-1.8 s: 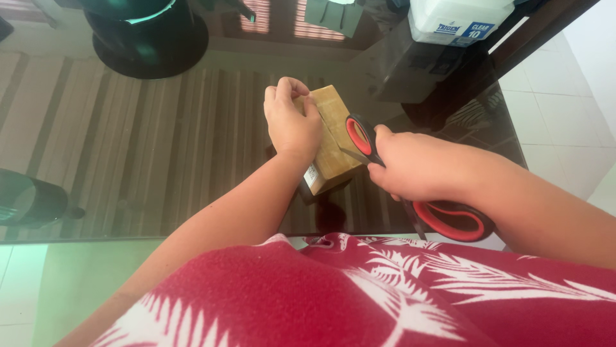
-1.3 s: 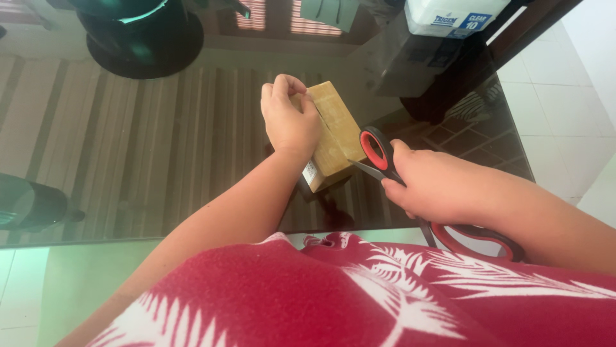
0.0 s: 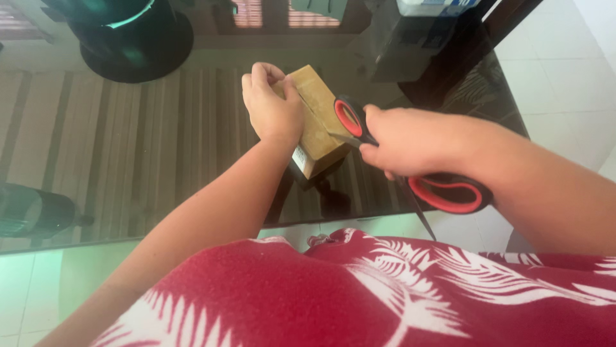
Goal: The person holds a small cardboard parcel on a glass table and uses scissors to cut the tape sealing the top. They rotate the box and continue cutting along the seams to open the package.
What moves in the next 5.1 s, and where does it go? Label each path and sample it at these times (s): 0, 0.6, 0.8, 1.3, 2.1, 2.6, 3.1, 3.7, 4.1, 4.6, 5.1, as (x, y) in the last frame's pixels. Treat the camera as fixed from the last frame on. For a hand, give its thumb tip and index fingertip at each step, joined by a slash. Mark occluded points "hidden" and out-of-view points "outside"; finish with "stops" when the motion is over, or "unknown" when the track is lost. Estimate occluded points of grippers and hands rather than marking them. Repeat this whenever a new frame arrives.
small cardboard box: (313, 121) (313, 120) (316, 119) (313, 121) (321, 128) (317, 129) (319, 128) (327, 124) (317, 116) stops
red and black scissors: (382, 152) (391, 164) (404, 188) (379, 148) (388, 116) (371, 127) (371, 128) (438, 124) (414, 126) (375, 122) (382, 152)
left hand: (290, 81)/(279, 79) (289, 83)/(280, 79) (287, 81)/(279, 79) (286, 83)/(277, 80) (300, 97)/(276, 80) (311, 118)/(276, 92) (310, 121)/(277, 92) (318, 103)/(302, 67) (391, 154)/(381, 147) (351, 142)/(346, 137) (354, 164)/(353, 153)
right hand: (360, 150)/(380, 137) (370, 164)/(388, 144) (383, 183)/(399, 172) (354, 143)/(377, 129) (374, 113)/(377, 85) (327, 133)/(353, 107) (329, 131)/(351, 106) (445, 84)/(419, 95) (430, 84)/(400, 93) (407, 139)/(433, 76) (388, 189)/(384, 128)

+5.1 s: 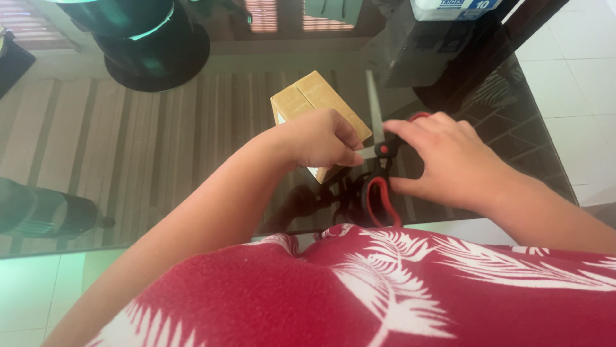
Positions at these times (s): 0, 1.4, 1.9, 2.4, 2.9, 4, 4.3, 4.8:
red and black scissors: (383, 150) (419, 153) (416, 158) (420, 163) (417, 168) (412, 169) (411, 168) (411, 164)
left hand: (355, 163)/(355, 152) (332, 151)/(309, 89) (332, 145)/(310, 87) (335, 147)/(319, 117) (333, 152)/(320, 124) (341, 148)/(334, 115) (341, 126)/(336, 123) (344, 127)/(346, 105)
right hand: (390, 188)/(385, 126) (409, 195)/(426, 155) (407, 201)/(422, 154) (414, 201)/(423, 169) (419, 207)/(418, 174) (422, 202)/(424, 173) (414, 206)/(419, 170) (421, 198)/(424, 162)

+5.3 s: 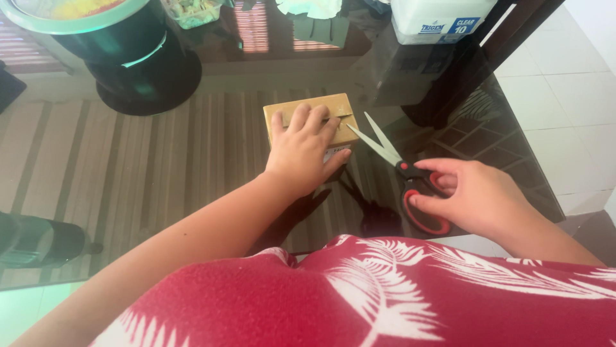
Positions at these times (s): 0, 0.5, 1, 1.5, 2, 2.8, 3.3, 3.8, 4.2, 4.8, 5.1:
small cardboard box: (311, 128) (313, 130) (314, 132) (314, 141) (313, 143) (316, 142) (315, 149) (316, 154) stops
red and black scissors: (404, 166) (395, 156) (389, 161) (388, 168) (386, 164) (387, 164) (384, 164) (392, 160) (395, 159) (390, 155) (399, 149)
left hand: (346, 153)/(333, 118) (343, 165)/(336, 119) (346, 167)/(337, 122) (344, 128)/(344, 100) (341, 123)/(331, 107) (335, 133)/(333, 116) (330, 135)/(328, 121) (326, 140)/(327, 126) (324, 139)/(326, 123) stops
right hand: (409, 202)/(421, 168) (399, 192)/(408, 159) (394, 194)/(400, 173) (389, 203)/(408, 191) (392, 199)/(411, 184) (391, 195)/(402, 177) (393, 197)/(402, 168) (405, 188)/(406, 159) (400, 186)/(403, 160) (401, 183)/(399, 157) (414, 173)/(408, 149)

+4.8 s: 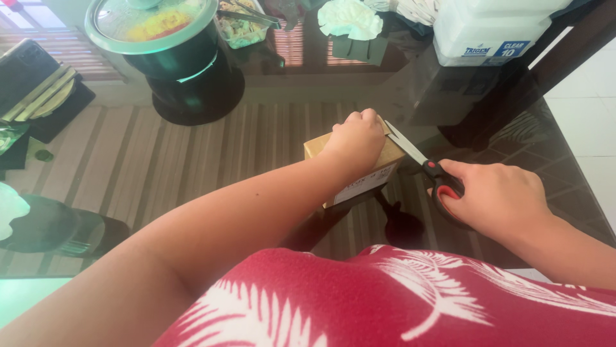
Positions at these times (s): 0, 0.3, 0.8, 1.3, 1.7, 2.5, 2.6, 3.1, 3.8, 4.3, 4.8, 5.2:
red and black scissors: (431, 166) (441, 160) (447, 157) (450, 154) (452, 147) (456, 148) (457, 147) (457, 146) (460, 145) (484, 168) (474, 182) (473, 182)
left hand: (364, 149)/(363, 132) (364, 150)/(368, 131) (365, 150)/(368, 132) (366, 149)/(376, 123) (369, 147)/(375, 131) (384, 152)/(384, 131) (383, 151)/(382, 135) (385, 155)/(381, 138) (385, 154)/(380, 138) (381, 161)/(381, 154) (391, 194)/(380, 145) (392, 185)/(381, 140)
right hand: (443, 194)/(440, 168) (456, 184)/(449, 160) (458, 180)/(457, 156) (471, 174)/(457, 152) (476, 164)/(461, 145) (484, 164)/(464, 143) (481, 163)/(464, 141) (488, 159)/(467, 139) (479, 161)/(468, 144) (492, 194)/(488, 166) (483, 207)/(476, 180) (483, 208)/(477, 180)

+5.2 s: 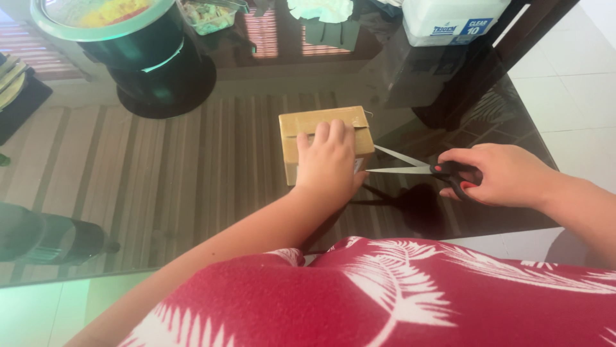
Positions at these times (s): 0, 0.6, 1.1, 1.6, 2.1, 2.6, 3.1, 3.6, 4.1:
red and black scissors: (438, 169) (440, 165) (438, 162) (427, 162) (432, 159) (422, 155) (421, 161) (420, 167) (420, 171)
left hand: (360, 176)/(346, 131) (356, 166)/(344, 138) (343, 179)/(345, 147) (333, 179)/(350, 156) (328, 179)/(344, 158) (327, 182)/(350, 158) (327, 181)/(352, 156) stops
right hand: (447, 194)/(441, 167) (458, 188)/(444, 163) (446, 184)/(442, 159) (451, 177)/(432, 151) (464, 170)/(434, 150) (449, 162)/(420, 147) (451, 169)/(424, 149) (449, 181)/(425, 156) (449, 184)/(426, 161)

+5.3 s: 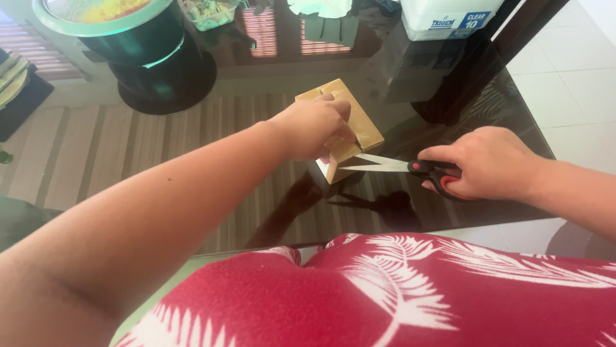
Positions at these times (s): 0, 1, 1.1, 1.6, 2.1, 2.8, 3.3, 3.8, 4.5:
red and black scissors: (416, 167) (414, 170) (413, 171) (414, 171) (415, 169) (422, 156) (414, 135) (413, 139) (414, 177)
left hand: (324, 160)/(353, 145) (326, 163)/(354, 142) (326, 163)/(354, 142) (331, 158)/(353, 137) (335, 157)/(356, 130) (320, 146)/(358, 132) (322, 142)/(358, 133) (323, 146)/(357, 136) (326, 147)/(358, 138)
right hand: (427, 185)/(422, 157) (429, 188)/(423, 162) (427, 189)/(422, 164) (419, 193)/(423, 169) (420, 194)/(424, 164) (441, 176)/(422, 146) (428, 144)/(411, 134) (438, 147)/(415, 134) (412, 200)/(420, 170)

